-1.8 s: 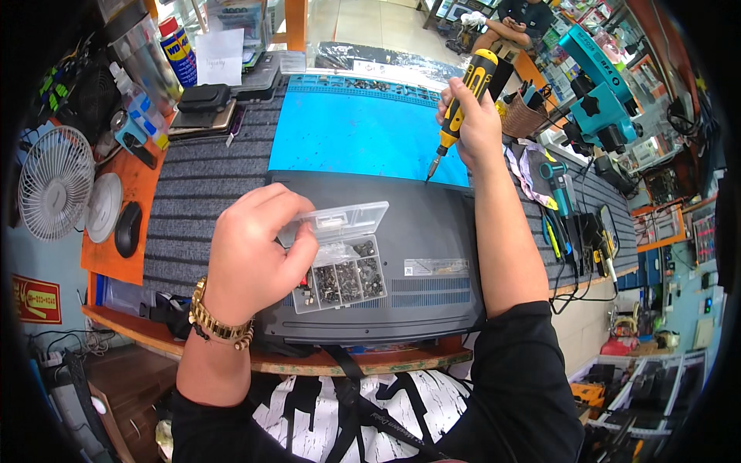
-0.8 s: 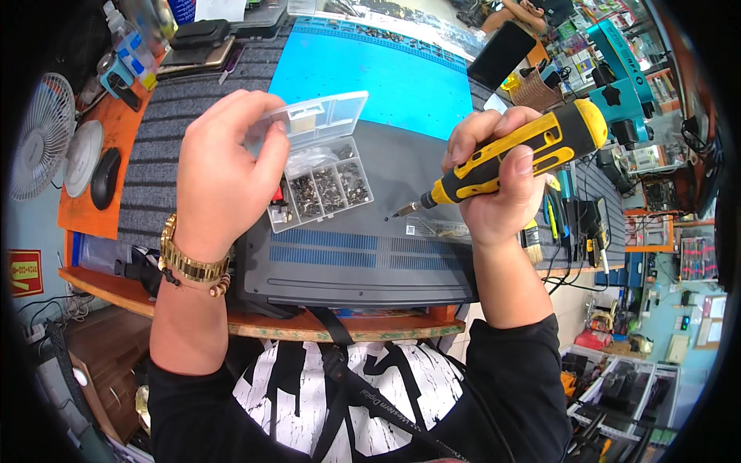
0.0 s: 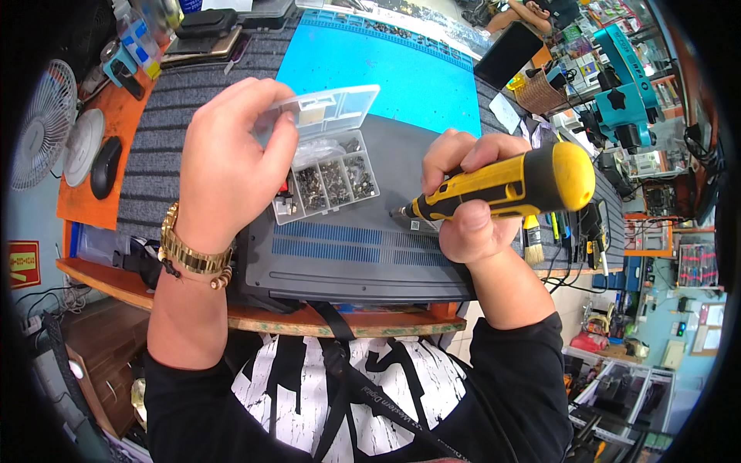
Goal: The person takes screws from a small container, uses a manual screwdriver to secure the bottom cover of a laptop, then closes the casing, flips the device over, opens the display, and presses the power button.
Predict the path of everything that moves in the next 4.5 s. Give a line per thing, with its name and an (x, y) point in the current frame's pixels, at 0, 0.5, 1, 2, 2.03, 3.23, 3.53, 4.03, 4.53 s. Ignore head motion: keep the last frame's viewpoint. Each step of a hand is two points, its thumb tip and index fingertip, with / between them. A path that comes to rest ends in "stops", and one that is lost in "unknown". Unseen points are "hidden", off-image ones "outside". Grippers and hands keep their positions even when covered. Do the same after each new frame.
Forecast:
yellow and black screwdriver: (492, 188) (488, 201) (480, 193) (565, 167) (563, 169) (508, 202) (517, 196) (549, 188) (545, 196)
clear plastic screw box: (325, 177) (322, 178) (318, 178) (344, 180) (345, 178) (337, 168) (236, 217) (195, 291) (197, 301)
orange wooden drawer: (272, 323) (272, 323) (272, 323) (272, 323) (272, 323) (272, 323) (272, 323) (272, 323) (238, 305)
left hand: (286, 114)/(286, 106) (287, 115)/(289, 104) (289, 113)/(289, 99) (321, 190)/(316, 170) (320, 197)/(317, 176) (310, 197)/(308, 159) (222, 261)/(199, 202) (193, 318)/(182, 272) (193, 321)/(189, 277)
right hand: (438, 225)/(470, 156) (413, 223)/(461, 162) (431, 197)/(472, 150) (597, 137)/(566, 128) (594, 137)/(564, 131) (514, 183)/(507, 183) (519, 183)/(513, 183) (547, 193)/(562, 179) (365, 332)/(377, 306)

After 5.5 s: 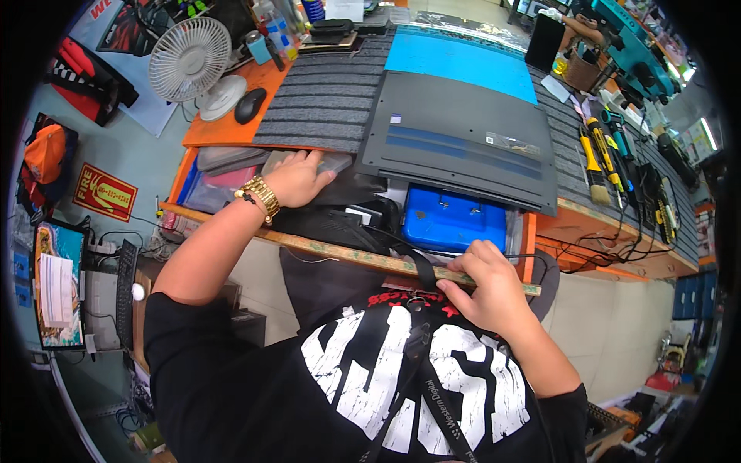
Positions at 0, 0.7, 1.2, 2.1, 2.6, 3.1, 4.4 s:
dark gray Lenovo laptop: (460, 135) (460, 135) (460, 135) (461, 141) (459, 145) (466, 104) (460, 127)
black mesh zipper pouch: (336, 222) (336, 222) (341, 228) (347, 210) stops
thin black cable: (515, 256) (532, 252) (494, 254) (525, 243) stops
left hand: (331, 176)/(316, 150) (336, 180)/(327, 173) (331, 206)/(331, 199) (394, 106)/(365, 105) (391, 112)/(372, 104) (371, 66)/(369, 52) (352, 122)/(351, 86)
right hand: (444, 285)/(458, 271) (558, 246)/(561, 230) (522, 245)/(524, 229) (527, 142)/(552, 151) (523, 136)/(550, 147) (548, 105)/(562, 97) (553, 173)/(572, 142)

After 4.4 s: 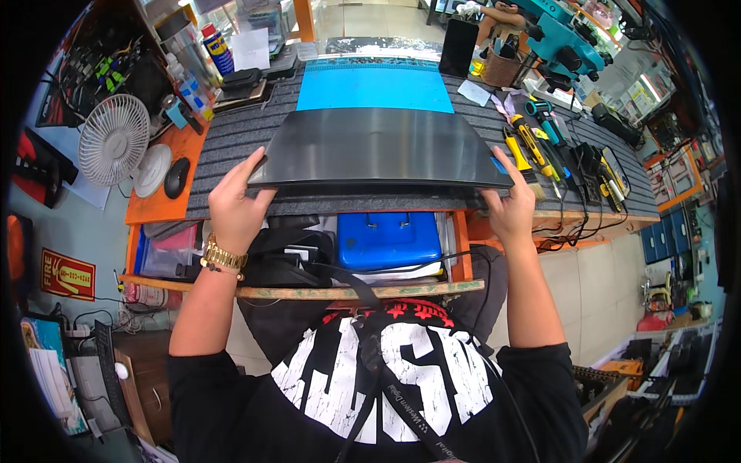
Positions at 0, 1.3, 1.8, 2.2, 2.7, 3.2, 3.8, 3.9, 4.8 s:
dark gray Lenovo laptop: (377, 156) (375, 170) (380, 177) (377, 129) (379, 124) stops
left hand: (271, 180)/(263, 146) (387, 234)/(393, 204) (392, 177)/(383, 164) (390, 12)/(377, 5) outside (244, 94)/(241, 86) (262, 95)/(272, 83) (268, 99)/(281, 87) (266, 104)/(281, 93)
right hand: (478, 183)/(494, 149) (450, 234)/(492, 173) (449, 237)/(481, 180) (448, 236)/(475, 185) (461, 193)/(476, 168) (446, 154)/(457, 134) (489, 67)/(476, 62) (484, 67)/(472, 70) (470, 98)/(464, 96)

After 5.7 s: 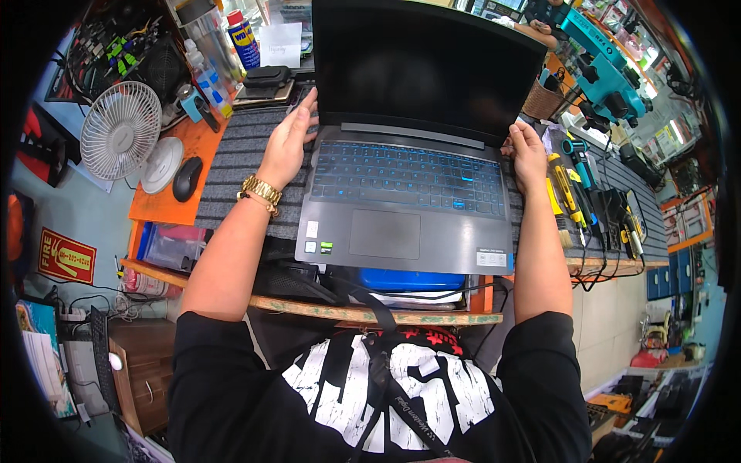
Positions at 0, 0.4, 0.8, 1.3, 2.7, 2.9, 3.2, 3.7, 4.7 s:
left hand: (302, 106)/(312, 91) (298, 107)/(313, 96) (278, 103)/(298, 95) (288, 106)/(304, 101) (299, 110)/(311, 107) stops
right hand: (511, 125)/(504, 121) (525, 122)/(509, 121) (527, 122)/(509, 122) (526, 122)/(508, 121) (524, 122)/(509, 123) (523, 123)/(508, 122) (513, 125)/(505, 124) stops

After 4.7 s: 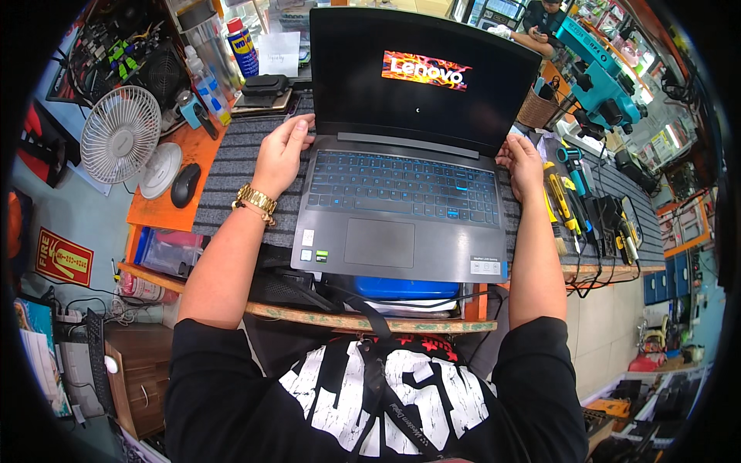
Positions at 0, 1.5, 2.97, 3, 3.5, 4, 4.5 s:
orange wooden drawer: (303, 316) (303, 316) (299, 297) stops
black mesh zipper pouch: (295, 288) (295, 288) (290, 287) (290, 289) (274, 306) (276, 305) (271, 297)
left hand: (302, 120)/(312, 116) (306, 119)/(315, 116) (249, 280)/(245, 260) (248, 283)/(246, 263) (241, 277)/(240, 267) (253, 279)/(249, 274) (229, 263)/(228, 258)
right hand: (509, 135)/(501, 136) (512, 134)/(503, 135) (401, 343)/(417, 315) (400, 344)/(416, 317) (273, 282)/(259, 275) (280, 278)/(283, 272) (371, 293)/(367, 287)

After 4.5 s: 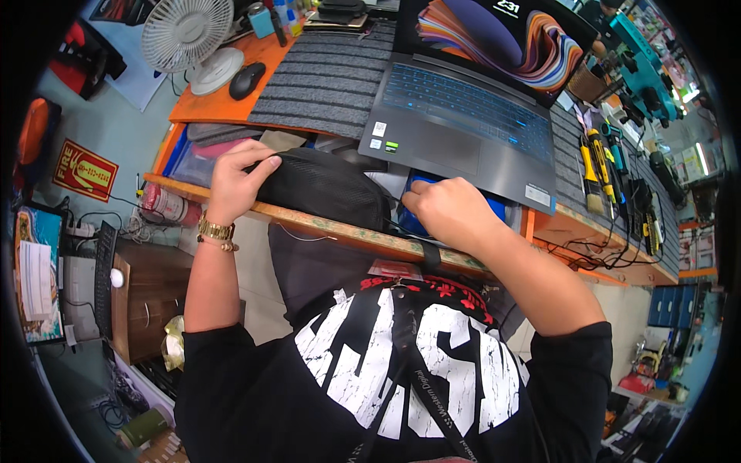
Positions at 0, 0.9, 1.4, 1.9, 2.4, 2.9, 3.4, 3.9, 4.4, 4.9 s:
black mesh zipper pouch: (324, 189) (316, 149) (369, 136) (476, 164) (485, 236) (470, 234) (479, 240) (473, 227) (504, 243) (553, 212)
thin black cable: hidden (532, 285) (532, 285) (532, 285) (532, 285) (532, 285) (532, 285) (540, 274) (596, 316) (596, 316)
left hand: (275, 161)/(274, 157) (213, 79)/(218, 88) (260, 21)/(259, 37) outside/(376, 18) (423, 165)/(418, 166) (448, 186)/(461, 184) (506, 228)/(487, 211) (517, 206)/(500, 180) (574, 239)/(572, 209) (616, 204)/(618, 186)
right hand: (422, 211)/(418, 206) (462, 195)/(465, 190) (503, 220)/(506, 215) (577, 224)/(565, 229) (583, 254)/(582, 269) (579, 237)/(570, 246) (586, 257)/(587, 259) (568, 287)/(572, 282) (567, 245)/(576, 227) (632, 237)/(638, 236)

